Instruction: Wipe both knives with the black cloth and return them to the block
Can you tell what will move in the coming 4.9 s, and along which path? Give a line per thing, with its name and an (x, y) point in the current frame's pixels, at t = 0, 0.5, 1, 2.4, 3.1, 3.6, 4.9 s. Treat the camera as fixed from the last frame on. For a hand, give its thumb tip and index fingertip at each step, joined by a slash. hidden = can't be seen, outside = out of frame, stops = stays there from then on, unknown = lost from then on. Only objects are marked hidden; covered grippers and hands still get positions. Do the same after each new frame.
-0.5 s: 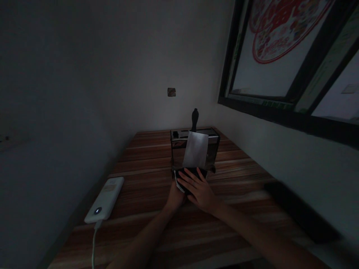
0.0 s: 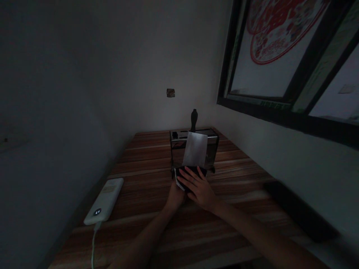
steel cleaver: (193, 158) (196, 146) (192, 160) hidden (193, 158) hidden (190, 165)
black cloth with white edge: (190, 178) (194, 161) (196, 140) (192, 175) (190, 179) (193, 162) (195, 152)
right hand: (186, 191)/(178, 178) (190, 172)/(181, 160) (193, 150)/(186, 138) (188, 186)/(180, 174) (188, 193)/(179, 179) (190, 172)/(182, 160) (191, 162)/(185, 149)

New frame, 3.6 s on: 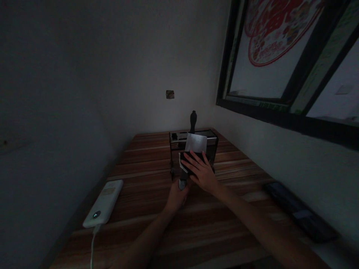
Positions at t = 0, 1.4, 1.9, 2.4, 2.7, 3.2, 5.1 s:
steel cleaver: hidden (189, 166) (192, 162) (193, 159) (194, 155) (189, 165) (193, 159)
black cloth with white edge: (193, 163) (195, 153) (191, 179) (191, 179) (192, 171) (194, 151) (191, 180)
right hand: (190, 173)/(182, 161) (191, 164)/(184, 151) (187, 192)/(179, 178) (187, 191)/(179, 178) (188, 183)/(181, 169) (190, 161)/(184, 148) (187, 193)/(180, 179)

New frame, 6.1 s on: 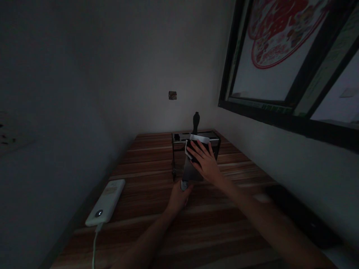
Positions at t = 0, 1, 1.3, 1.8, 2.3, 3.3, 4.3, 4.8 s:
steel cleaver: (191, 166) (191, 165) (198, 144) (196, 159) (196, 159) (193, 162) (197, 149) (195, 160)
black cloth with white edge: (197, 152) (198, 149) (196, 159) (194, 179) (194, 181) (198, 142) (196, 166) (192, 182)
left hand: (195, 184)/(190, 187) (195, 184)/(190, 186) (194, 184)/(190, 187) (190, 191)/(190, 187) (190, 190)/(190, 188) (194, 184)/(189, 187) stops
right hand: (192, 161)/(187, 148) (191, 159)/(187, 145) (191, 170)/(185, 155) (188, 191)/(181, 177) (189, 193)/(181, 178) (193, 151)/(188, 138) (192, 177)/(184, 164) (189, 196)/(181, 182)

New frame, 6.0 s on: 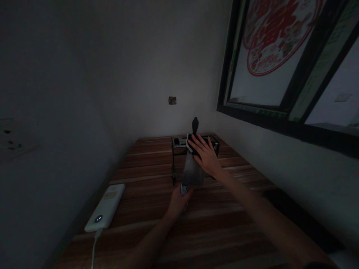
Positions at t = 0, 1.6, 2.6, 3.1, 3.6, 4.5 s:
steel cleaver: (193, 165) (209, 175) (193, 167) (192, 167) stops
black cloth with white edge: (197, 145) (211, 192) (208, 180) (206, 179) (205, 178) (224, 133)
left hand: (194, 188)/(189, 191) (198, 202)/(195, 197) (198, 194)/(196, 193) (198, 194)/(196, 195) (198, 193)/(194, 196) (198, 193)/(194, 197)
right hand: (196, 154)/(188, 141) (212, 176)/(208, 177) (212, 172)/(207, 170) (209, 174)/(206, 170) (205, 176)/(203, 170) (224, 137)/(225, 127)

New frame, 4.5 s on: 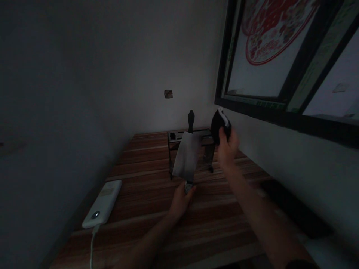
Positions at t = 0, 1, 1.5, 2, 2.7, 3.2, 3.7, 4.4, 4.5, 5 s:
steel cleaver: (187, 161) (184, 163) (187, 157) (188, 154) (189, 151) (185, 160) (186, 160) (189, 142) (190, 146) (188, 152)
black cloth with white edge: (220, 126) (190, 147) (184, 175) (184, 180) (186, 167) (190, 142) (191, 139) (189, 155) (188, 162) (183, 182)
right hand: (221, 130)/(221, 120) (184, 158)/(180, 143) (181, 188)/(170, 175) (181, 193)/(171, 180) (182, 180)/(173, 166) (185, 152)/(180, 139) (186, 148)/(182, 134) (184, 166)/(177, 153) (184, 173)/(175, 160) (181, 196)/(171, 184)

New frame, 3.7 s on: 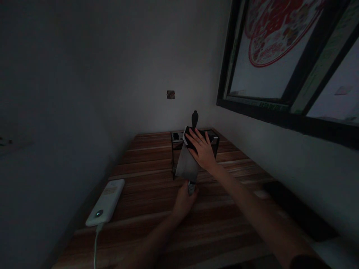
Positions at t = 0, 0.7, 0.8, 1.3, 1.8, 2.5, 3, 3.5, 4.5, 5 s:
steel cleaver: (188, 161) (192, 142) (192, 146) (191, 152) (190, 158) (193, 145) (188, 161) (188, 161) (190, 157) (190, 157)
black cloth with white edge: (195, 139) (192, 156) (191, 162) (186, 182) (186, 182) (191, 162) (194, 142) (195, 140) (188, 175) (187, 183)
right hand: (189, 148)/(185, 135) (188, 166)/(181, 153) (187, 173)/(179, 160) (185, 196)/(175, 184) (184, 196)/(174, 183) (187, 172)/(179, 160) (190, 152)/(185, 138) (190, 150)/(186, 136) (184, 189)/(176, 176) (185, 196)/(176, 184)

